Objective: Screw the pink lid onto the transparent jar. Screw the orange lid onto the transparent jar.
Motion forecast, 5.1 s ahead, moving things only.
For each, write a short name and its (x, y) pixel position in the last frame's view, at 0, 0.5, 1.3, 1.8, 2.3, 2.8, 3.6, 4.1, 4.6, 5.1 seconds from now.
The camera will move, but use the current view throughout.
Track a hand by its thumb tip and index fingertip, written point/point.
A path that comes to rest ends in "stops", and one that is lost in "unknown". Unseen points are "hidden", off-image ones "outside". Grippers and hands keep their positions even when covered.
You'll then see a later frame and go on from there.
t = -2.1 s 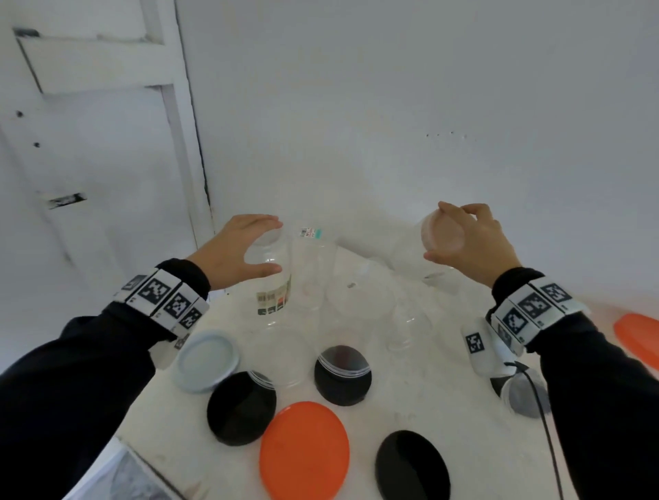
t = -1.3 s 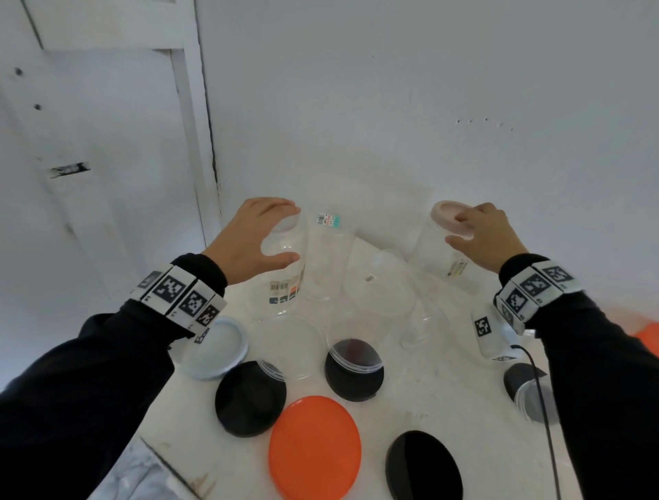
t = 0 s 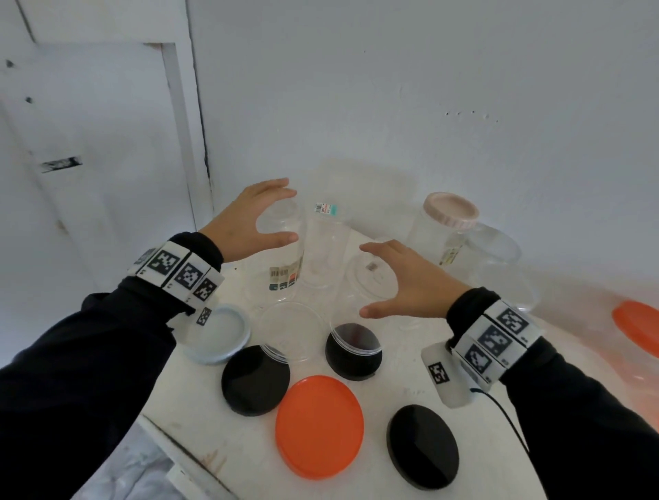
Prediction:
wide clear plastic jar: (364, 301) (411, 283) (465, 353) (591, 456) outside outside outside outside outside outside
clear plastic lid: (288, 332) (288, 333) (318, 336) (451, 376) (614, 475) outside outside outside outside outside
left hand: (303, 237)/(296, 192) (319, 353)/(342, 310) (316, 373)/(353, 313) (493, 460)/(517, 358) outside outside outside outside outside outside
right hand: (358, 312)/(359, 243) (409, 321)/(431, 241) (502, 404)/(525, 322) outside outside outside outside outside outside outside

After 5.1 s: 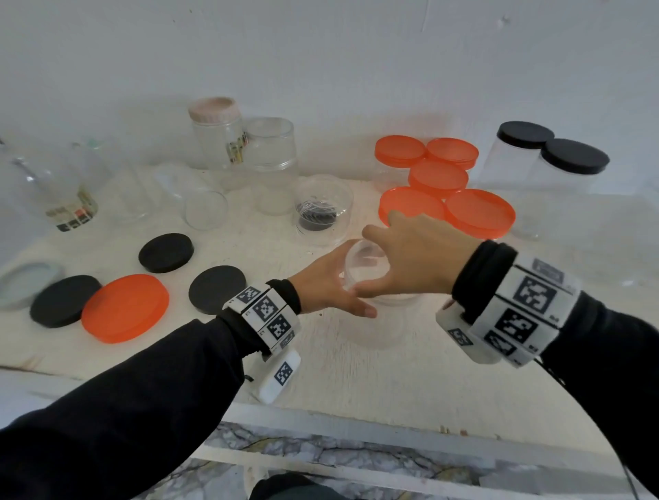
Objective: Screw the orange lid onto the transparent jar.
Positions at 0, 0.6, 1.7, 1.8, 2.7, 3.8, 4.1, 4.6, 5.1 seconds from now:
wide clear plastic jar: (377, 296) (374, 300) (367, 277) (355, 261) (320, 124) (312, 148) stops
clear plastic lid: (379, 270) (374, 276) (367, 263) (356, 248) (339, 109) (316, 133) stops
left hand: (379, 311)/(380, 244) (379, 313)/(380, 250) (367, 307)/(375, 237) (351, 293)/(362, 218) (212, 194)/(205, 174) stops
right hand: (349, 291)/(365, 243) (371, 313)/(335, 245) (352, 295)/(347, 230) (340, 283)/(335, 213) (311, 133)/(346, 88) (308, 150)/(314, 131) (319, 145)/(313, 123) (311, 153)/(306, 136) (295, 133)/(298, 116)

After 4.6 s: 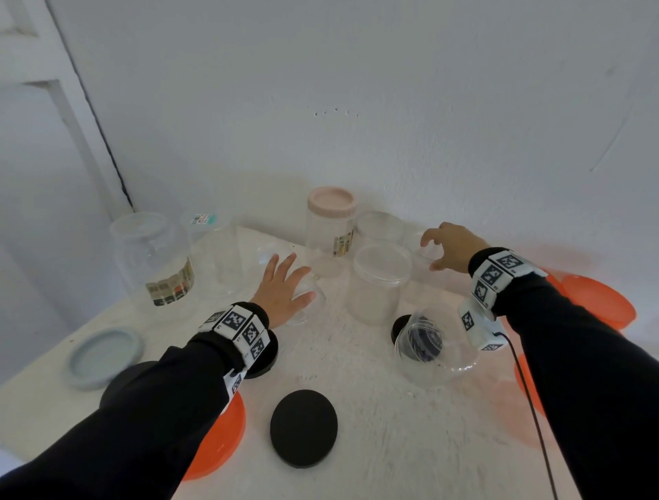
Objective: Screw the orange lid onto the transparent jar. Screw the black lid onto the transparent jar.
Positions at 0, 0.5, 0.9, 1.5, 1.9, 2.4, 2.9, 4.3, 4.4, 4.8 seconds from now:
wide clear plastic jar: (436, 345) (436, 345) (432, 347) (405, 337) (344, 329) (347, 356) (385, 383) (476, 451) (480, 448) (460, 436)
orange lid: (216, 437) (216, 437) (216, 437) (216, 437) (216, 437) (212, 437) (276, 400) (486, 442) (493, 436) (487, 430)
left hand: (313, 292)/(308, 266) (313, 292)/(308, 266) (315, 293)/(306, 261) (286, 314)/(289, 286) (233, 442)/(248, 391) (205, 493)/(250, 394) (282, 459)/(313, 356) outside/(513, 402) outside/(513, 384) (461, 480)/(455, 368)
right hand: (428, 269)/(423, 247) (428, 258)/(430, 235) (415, 391)/(402, 301) (404, 375)/(401, 304) (341, 376)/(348, 297) (345, 410)/(360, 333) (383, 449)/(400, 352) (452, 489)/(488, 398) (459, 490)/(501, 395) (475, 485)/(472, 364)

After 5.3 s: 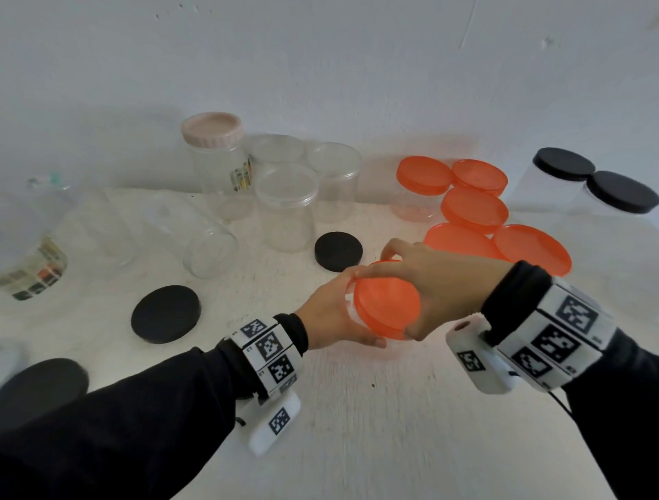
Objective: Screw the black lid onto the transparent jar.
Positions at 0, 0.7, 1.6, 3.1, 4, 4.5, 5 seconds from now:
wide clear plastic jar: (383, 318) (387, 322) (389, 326) (388, 326) (389, 331) (391, 333) (394, 337)
orange lid: (390, 300) (393, 305) (397, 310) (397, 309) (399, 315) (403, 318) (406, 323)
left hand: (386, 342)/(375, 269) (390, 348)/(381, 268) (387, 350)/(381, 274) (387, 350)/(381, 273) (387, 354)/(381, 276) (393, 361)/(384, 279) (389, 362)/(390, 286)
right hand: (401, 335)/(346, 271) (381, 343)/(358, 263) (374, 348)/(370, 269) (367, 330)/(373, 261) (369, 342)/(375, 269) (385, 360)/(369, 270) (383, 360)/(375, 274)

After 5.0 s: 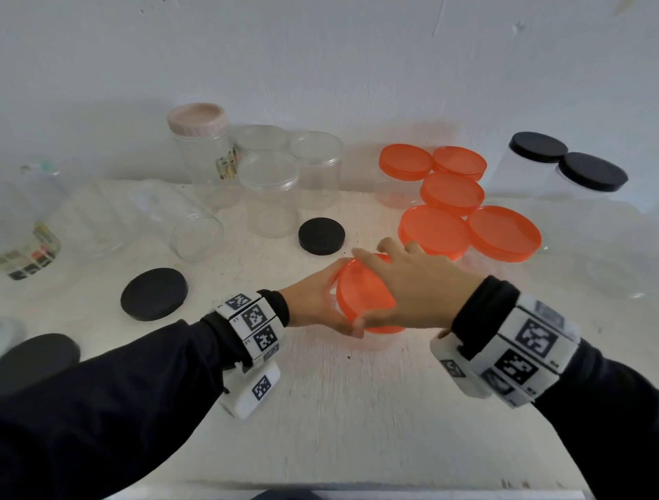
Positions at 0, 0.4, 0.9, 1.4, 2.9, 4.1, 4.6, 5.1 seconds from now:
wide clear plastic jar: (368, 310) (367, 313) (367, 313) (370, 315) (473, 295) stops
orange lid: (375, 294) (374, 297) (374, 294) (377, 299) (488, 265) (493, 265) (489, 267) (488, 269)
tall clear plastic jar: (626, 262) (626, 262) (626, 262) (626, 262) (626, 262) (643, 250) (625, 229) (494, 192)
left hand: (362, 333)/(365, 264) (362, 335)/(371, 266) (363, 338)/(371, 267) (362, 343)/(372, 272) (488, 287)/(461, 250) (486, 284)/(464, 251) (480, 283)/(455, 253) (354, 292)/(352, 273)
right hand: (351, 327)/(348, 250) (350, 327)/(340, 257) (361, 334)/(346, 267) (359, 335)/(356, 267) (495, 301)/(484, 278) (650, 257)/outside (655, 262)/outside (545, 248)/(573, 165)

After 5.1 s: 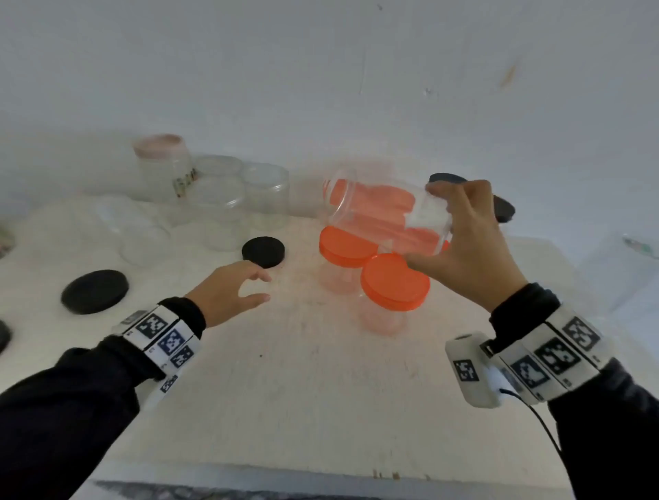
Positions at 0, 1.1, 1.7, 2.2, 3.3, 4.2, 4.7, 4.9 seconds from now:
tall clear plastic jar: (389, 214) (244, 257) (241, 266) (231, 264) (217, 272) stops
black lid: hidden (134, 291) (121, 203) (163, 207) (155, 209) (150, 208) (145, 211) (152, 213)
left hand: (268, 295)/(270, 279) (159, 320)/(175, 269) (167, 231)/(179, 191) (206, 239)/(222, 201) (221, 266)/(208, 221) (218, 271)/(206, 222) stops
right hand: (406, 255)/(423, 190) (227, 299)/(254, 258) (214, 293)/(241, 248) (207, 292)/(227, 246) (210, 249)/(162, 216) (182, 253)/(171, 219) (193, 256)/(162, 225) (154, 242)/(194, 216)

